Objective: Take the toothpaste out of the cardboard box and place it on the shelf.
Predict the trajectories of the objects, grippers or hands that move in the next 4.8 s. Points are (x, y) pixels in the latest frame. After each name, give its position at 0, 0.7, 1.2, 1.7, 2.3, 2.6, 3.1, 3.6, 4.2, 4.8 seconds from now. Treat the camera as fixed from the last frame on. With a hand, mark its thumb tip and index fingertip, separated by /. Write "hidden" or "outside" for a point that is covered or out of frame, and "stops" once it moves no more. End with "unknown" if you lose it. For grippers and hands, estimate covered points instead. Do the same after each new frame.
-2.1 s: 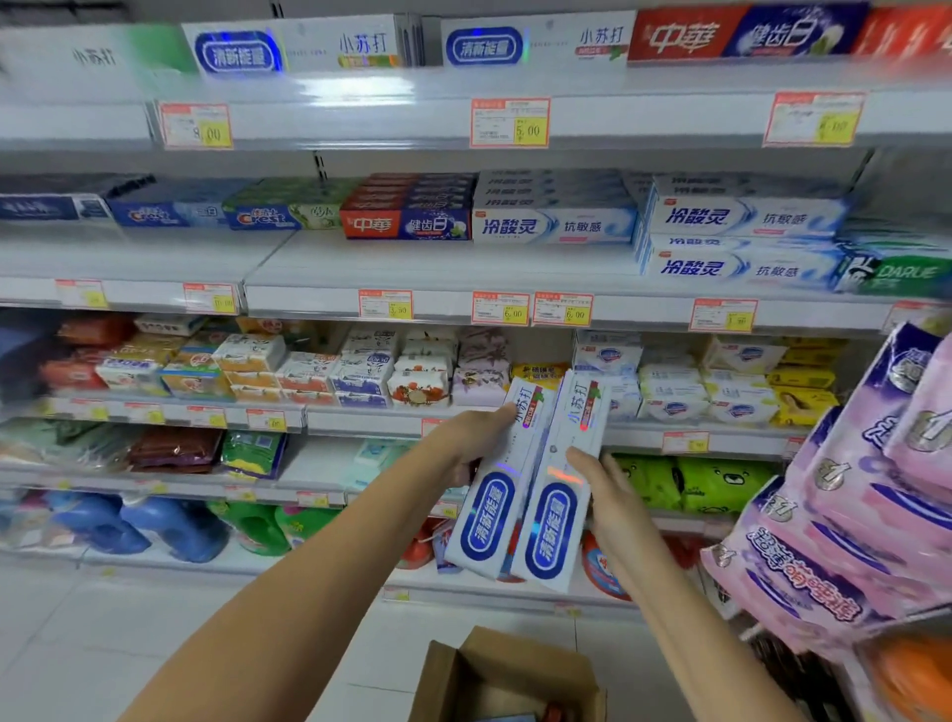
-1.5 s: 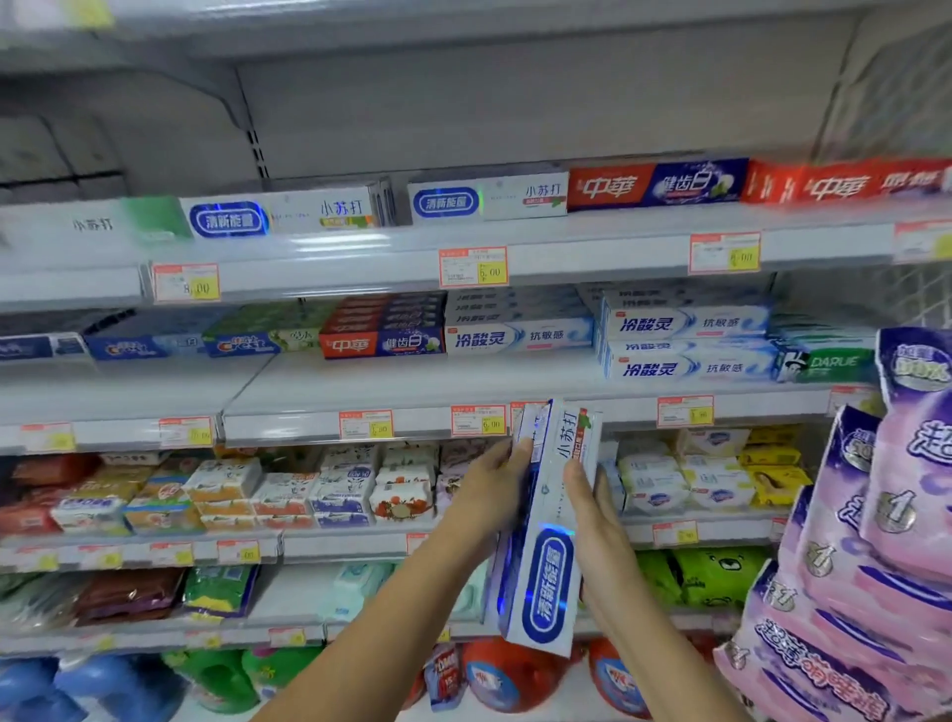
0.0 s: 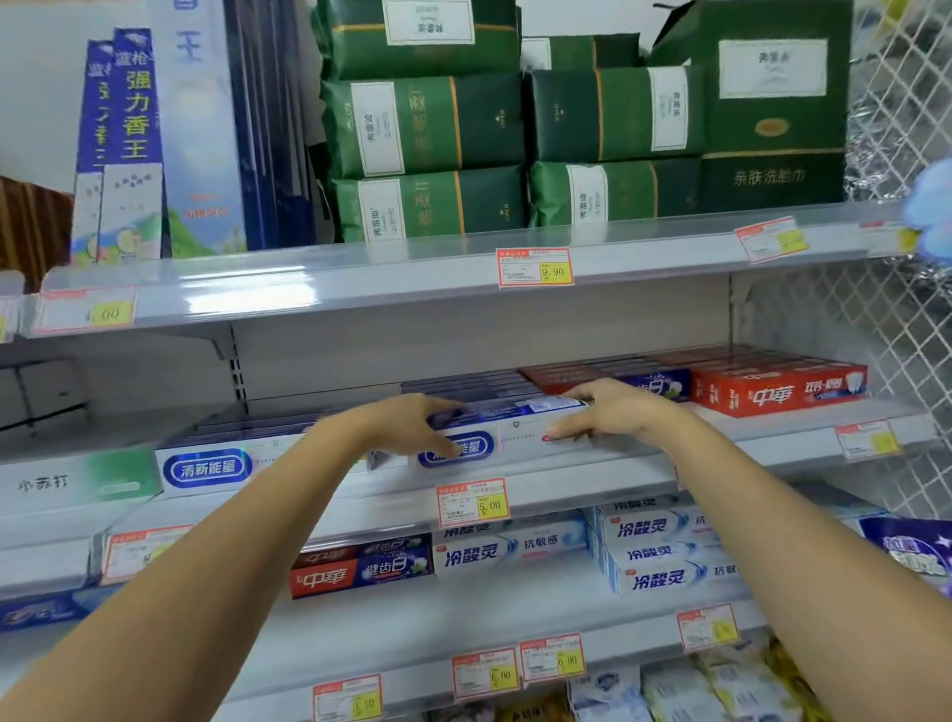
white baking soda toothpaste box: (503, 438) (488, 435) (495, 433) (491, 433) (480, 444) stops
left hand: (461, 449)/(463, 400) (412, 464)/(414, 444) (462, 429)/(463, 394) (452, 432)/(454, 399) outside outside outside outside outside outside
right hand: (533, 434)/(554, 403) (552, 440)/(559, 384) (532, 398)/(534, 412) (534, 386)/(547, 398) outside outside outside outside outside outside

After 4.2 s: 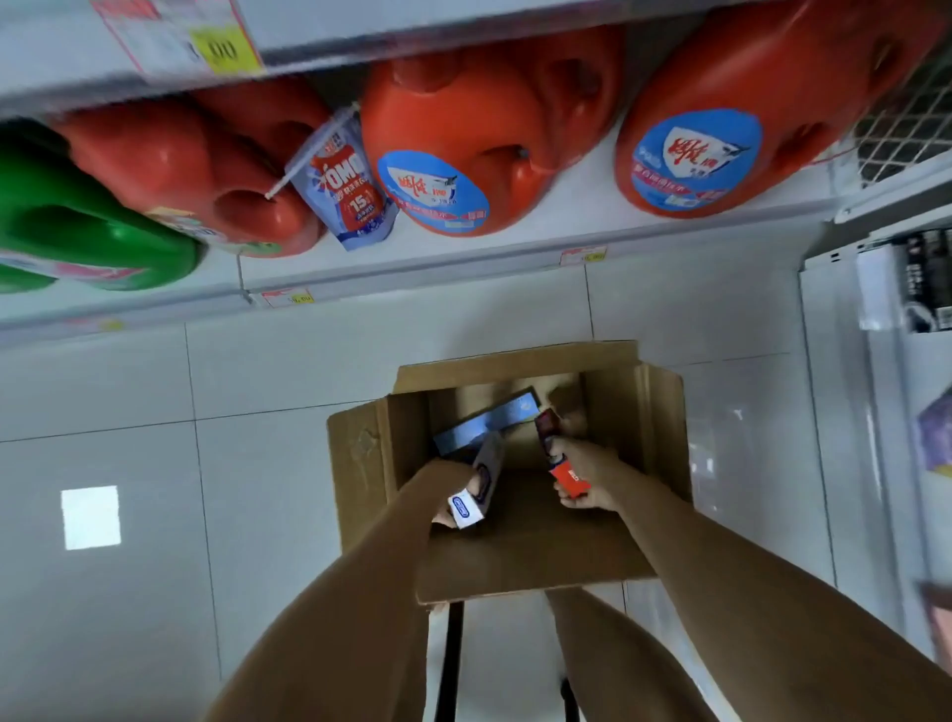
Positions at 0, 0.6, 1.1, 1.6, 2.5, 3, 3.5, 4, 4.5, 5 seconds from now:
white baking soda toothpaste box: (476, 482) (427, 557) hidden hidden hidden hidden hidden hidden hidden hidden
red and blue Zhonghua toothpaste box: (561, 456) (877, 685) hidden hidden hidden hidden hidden hidden hidden hidden
left hand: (475, 498)/(473, 498) outside/(465, 708) unknown

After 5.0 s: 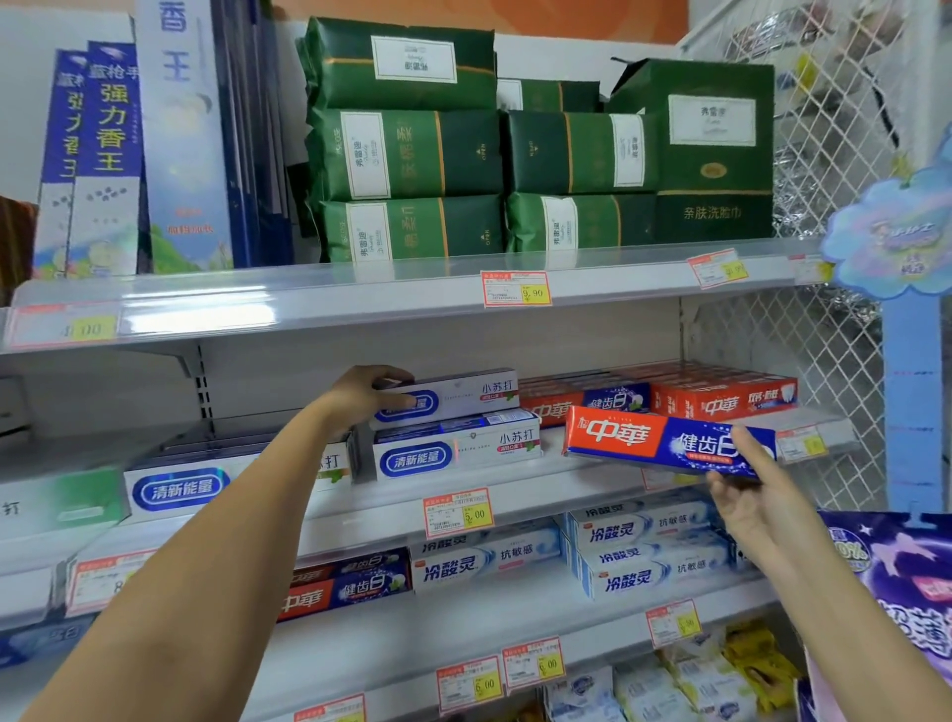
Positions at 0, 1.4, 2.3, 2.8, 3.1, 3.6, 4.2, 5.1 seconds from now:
red and blue Zhonghua toothpaste box: (669, 441) (678, 405) (591, 412) (588, 411) (587, 416) (676, 404) (371, 614) (336, 605)
left hand: (413, 397)/(411, 379) (537, 432)/(547, 427) (543, 459)/(536, 456) (543, 458)/(536, 454) (542, 458)/(534, 450) (562, 531)/(565, 523) (242, 691)/(228, 675) (262, 636)/(266, 623)
right hand: (735, 429)/(733, 427) (722, 384)/(718, 391) (621, 414)/(617, 389) (608, 423)/(609, 386) (608, 431)/(609, 396) (693, 443)/(721, 415) (404, 641)/(412, 598) (385, 604)/(375, 566)

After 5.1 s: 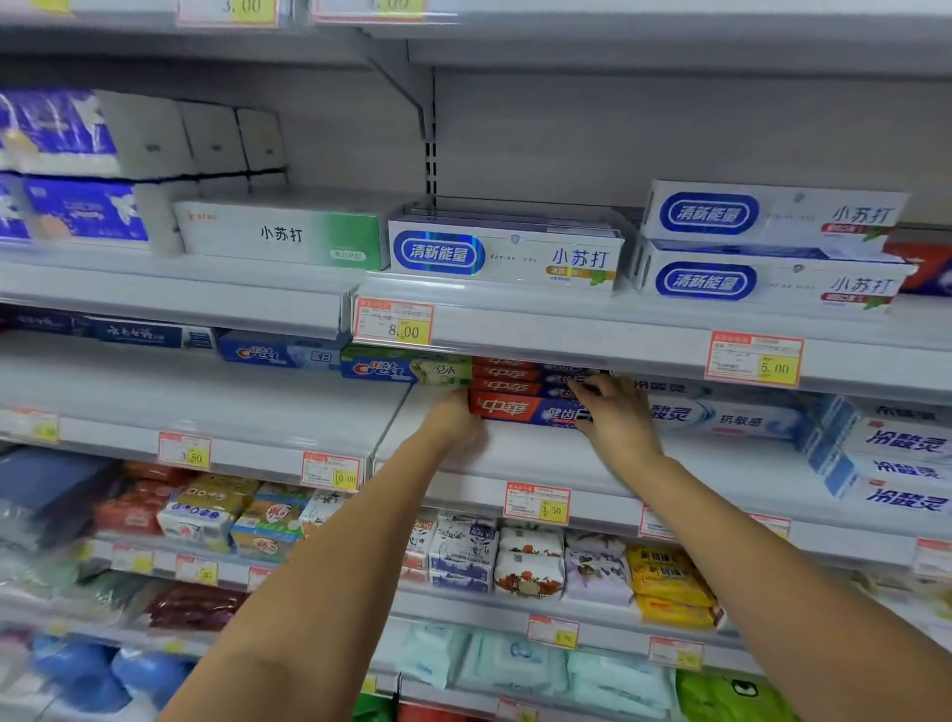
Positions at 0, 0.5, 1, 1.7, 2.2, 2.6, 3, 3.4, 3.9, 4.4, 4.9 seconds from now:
blue Crest toothpaste box: hidden hidden outside outside outside outside outside outside (516, 606) (328, 388) (260, 368)
left hand: (476, 411)/(477, 402) (521, 594)/(505, 646) outside outside outside outside outside outside (397, 566)/(396, 521) (230, 401)/(231, 378) (217, 401)/(205, 372)
right hand: (584, 423)/(579, 385) (570, 589)/(607, 598) outside outside outside outside outside outside (575, 629)/(578, 616) (357, 394)/(382, 393) (300, 377)/(323, 352)

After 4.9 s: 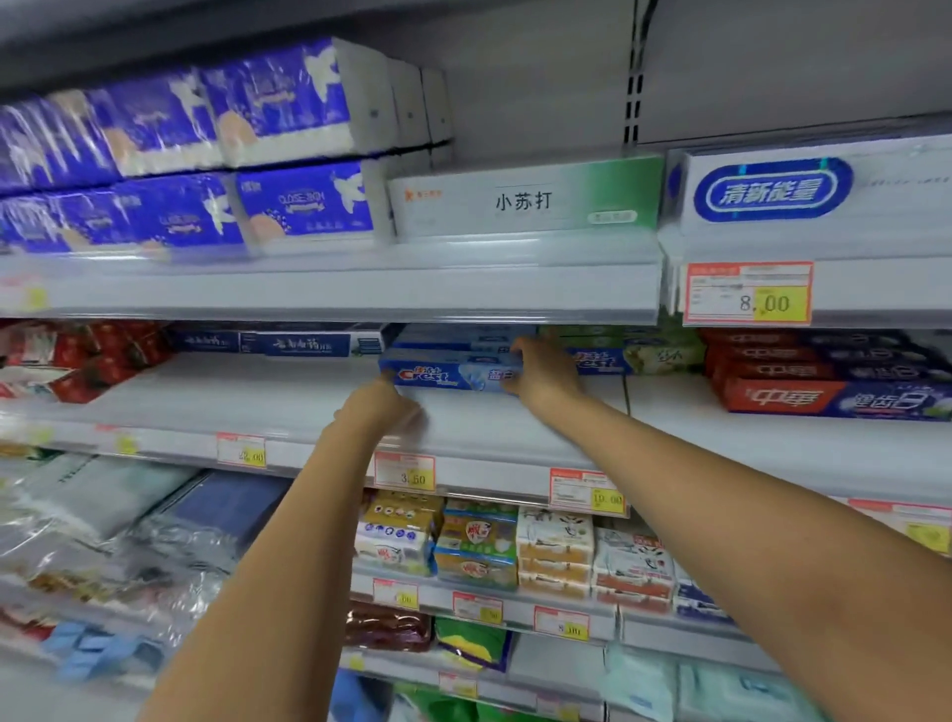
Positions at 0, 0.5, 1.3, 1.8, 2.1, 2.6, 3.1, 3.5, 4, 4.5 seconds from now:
red and blue Zhonghua toothpaste box: (842, 397) (842, 397) (831, 398) (819, 398) (812, 394) (814, 397) (799, 397) stops
left hand: (415, 412)/(390, 380) (411, 376)/(403, 378) (704, 411)/(686, 385) (781, 405)/(761, 387) (766, 406)/(751, 394) (773, 405)/(758, 393) (807, 401)/(734, 346) outside outside outside
right hand: (501, 379)/(516, 348) (520, 363)/(517, 333) (780, 399)/(781, 390) (919, 415)/(947, 418) (921, 416)/(938, 424) (908, 404)/(911, 393) outside outside outside outside

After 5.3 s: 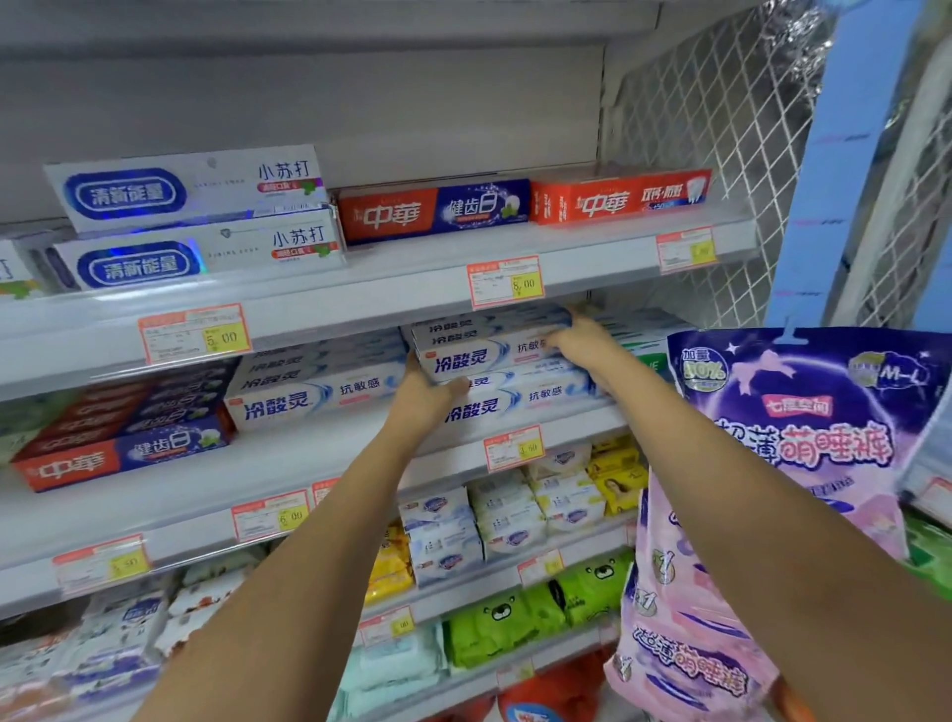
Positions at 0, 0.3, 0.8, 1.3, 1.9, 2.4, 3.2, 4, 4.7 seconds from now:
white baking soda toothpaste box: (205, 253) (205, 253) (205, 253) (205, 253) (205, 253) (205, 253) (205, 253) (223, 258) (225, 256)
white baking soda toothpaste box: (187, 188) (187, 188) (187, 188) (187, 188) (187, 188) (187, 188) (187, 188) (197, 187) (210, 190)
left hand: (466, 378)/(437, 355) (476, 386)/(419, 341) (523, 386)/(507, 329) (514, 395)/(506, 342) (517, 391)/(506, 337) (538, 381)/(541, 335) (300, 267)/(292, 263) (146, 259)/(81, 244) (135, 281)/(103, 270)
right hand: (547, 349)/(543, 336) (570, 371)/(584, 319) (618, 392)/(609, 329) (627, 381)/(599, 329) (624, 375)/(593, 326) (596, 380)/(585, 340) (497, 274)/(489, 238) (252, 144)/(265, 195) (303, 111)/(304, 185)

